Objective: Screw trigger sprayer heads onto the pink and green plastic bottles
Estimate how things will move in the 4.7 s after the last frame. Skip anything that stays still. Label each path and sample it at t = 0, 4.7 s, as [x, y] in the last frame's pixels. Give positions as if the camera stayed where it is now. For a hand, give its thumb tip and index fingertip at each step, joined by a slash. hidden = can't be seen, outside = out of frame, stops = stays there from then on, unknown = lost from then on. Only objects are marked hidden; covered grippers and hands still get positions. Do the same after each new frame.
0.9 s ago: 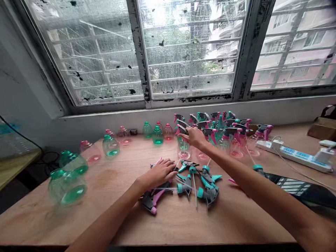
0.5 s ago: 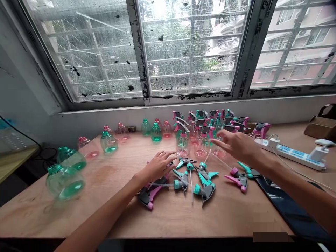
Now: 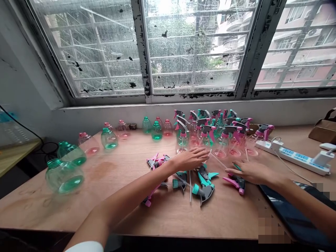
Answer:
clear pink plastic bottle: [89, 145] [119, 176]
left hand: [203, 167]/[210, 161] [123, 182]/[120, 165]

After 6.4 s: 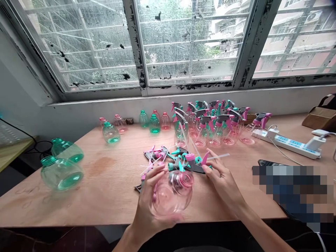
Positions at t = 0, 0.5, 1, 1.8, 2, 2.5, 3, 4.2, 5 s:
clear pink plastic bottle: [172, 193] [170, 180] [163, 177] [180, 185] [182, 185] [182, 188] [182, 189] [186, 190] [183, 189]
pink and grey trigger sprayer head: [199, 165] [241, 164] [244, 176] [225, 195] [223, 196] [225, 192] [225, 192] [228, 187] [224, 191]
teal and grey trigger sprayer head: [212, 174] [209, 188] [209, 188] hidden hidden hidden hidden hidden hidden
left hand: [182, 214]/[166, 172] [180, 197]/[162, 168] [172, 185]/[150, 162] [182, 199]/[162, 164] [180, 198]/[167, 165] [182, 209]/[165, 166] [183, 208]/[165, 165] [183, 211]/[167, 168] [183, 210]/[165, 166]
right hand: [203, 165]/[199, 169] [245, 154]/[242, 159] [240, 163]/[240, 167] [206, 197]/[203, 187] [204, 198]/[204, 189] [205, 195]/[204, 191] [205, 196]/[204, 191] [208, 190]/[207, 186] [206, 193]/[206, 186]

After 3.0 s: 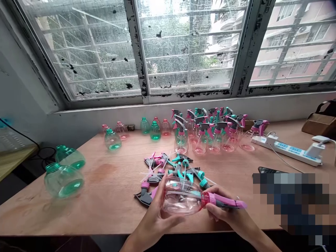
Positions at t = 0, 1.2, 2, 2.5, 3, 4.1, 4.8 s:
right hand: [205, 205]/[205, 200] [208, 199]/[207, 195] [205, 202]/[206, 195] [204, 206]/[206, 200] [206, 205]/[206, 198] [207, 202]/[207, 196] [208, 200]/[208, 197]

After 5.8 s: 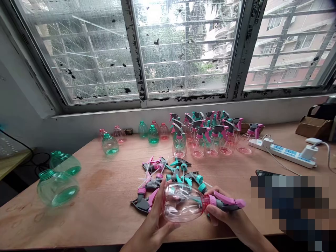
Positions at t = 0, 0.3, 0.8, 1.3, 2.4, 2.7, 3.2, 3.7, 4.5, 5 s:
left hand: [177, 223]/[163, 180] [177, 226]/[163, 180] [176, 225]/[163, 181] [177, 228]/[163, 180] [177, 218]/[162, 178] [181, 231]/[165, 179] [179, 228]/[167, 181] [178, 230]/[164, 180] [179, 227]/[164, 180] [179, 227]/[163, 180]

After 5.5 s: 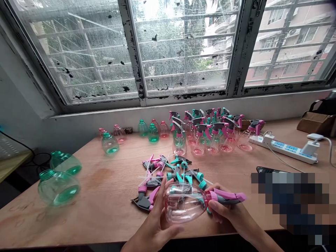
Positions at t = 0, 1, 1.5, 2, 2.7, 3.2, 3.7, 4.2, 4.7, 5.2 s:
left hand: [179, 224]/[164, 178] [178, 219]/[163, 178] [179, 220]/[163, 178] [179, 222]/[165, 179] [179, 222]/[164, 179] [181, 224]/[162, 178] [179, 222]/[165, 180] [181, 220]/[163, 176] [181, 223]/[174, 182] [175, 224]/[171, 186]

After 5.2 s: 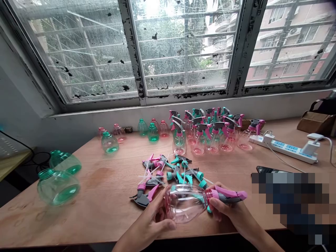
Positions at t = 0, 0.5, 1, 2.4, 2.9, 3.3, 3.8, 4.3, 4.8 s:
left hand: [175, 223]/[170, 185] [178, 228]/[172, 185] [177, 225]/[170, 183] [176, 227]/[166, 181] [176, 227]/[165, 181] [175, 219]/[163, 179] [173, 221]/[165, 180] stops

